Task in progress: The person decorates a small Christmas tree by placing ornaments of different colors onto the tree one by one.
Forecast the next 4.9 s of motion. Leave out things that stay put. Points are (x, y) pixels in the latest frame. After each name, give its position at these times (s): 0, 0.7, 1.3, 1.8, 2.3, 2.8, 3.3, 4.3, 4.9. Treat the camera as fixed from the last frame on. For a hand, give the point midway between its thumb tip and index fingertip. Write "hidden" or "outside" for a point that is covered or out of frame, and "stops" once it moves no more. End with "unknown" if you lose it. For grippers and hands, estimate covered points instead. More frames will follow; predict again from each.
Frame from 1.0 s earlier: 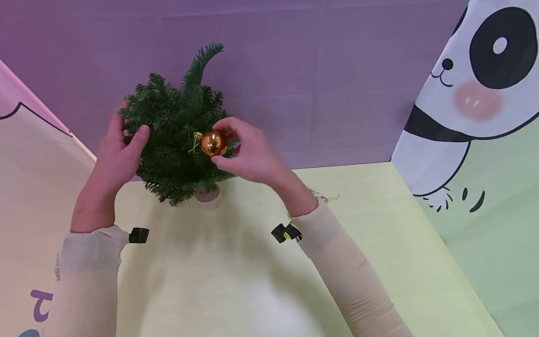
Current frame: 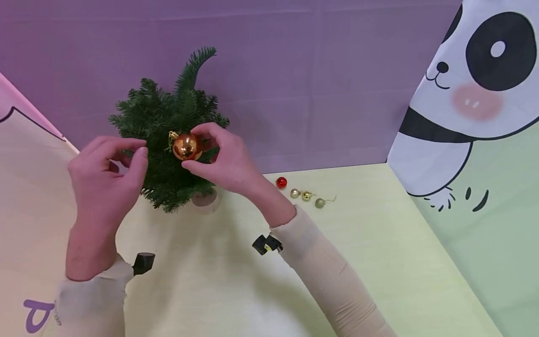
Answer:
large copper ball ornament: (187, 147) (185, 150) (183, 153) (184, 158) (184, 158) (179, 179) (167, 189) (178, 179) (181, 179)
left hand: (139, 144) (163, 143) (158, 147) (165, 149) (156, 149) (157, 143) (157, 148) (152, 155) (160, 153)
right hand: (184, 150) (181, 154) (180, 157) (180, 160) (180, 160) (179, 168) (159, 158) (160, 157) (161, 148)

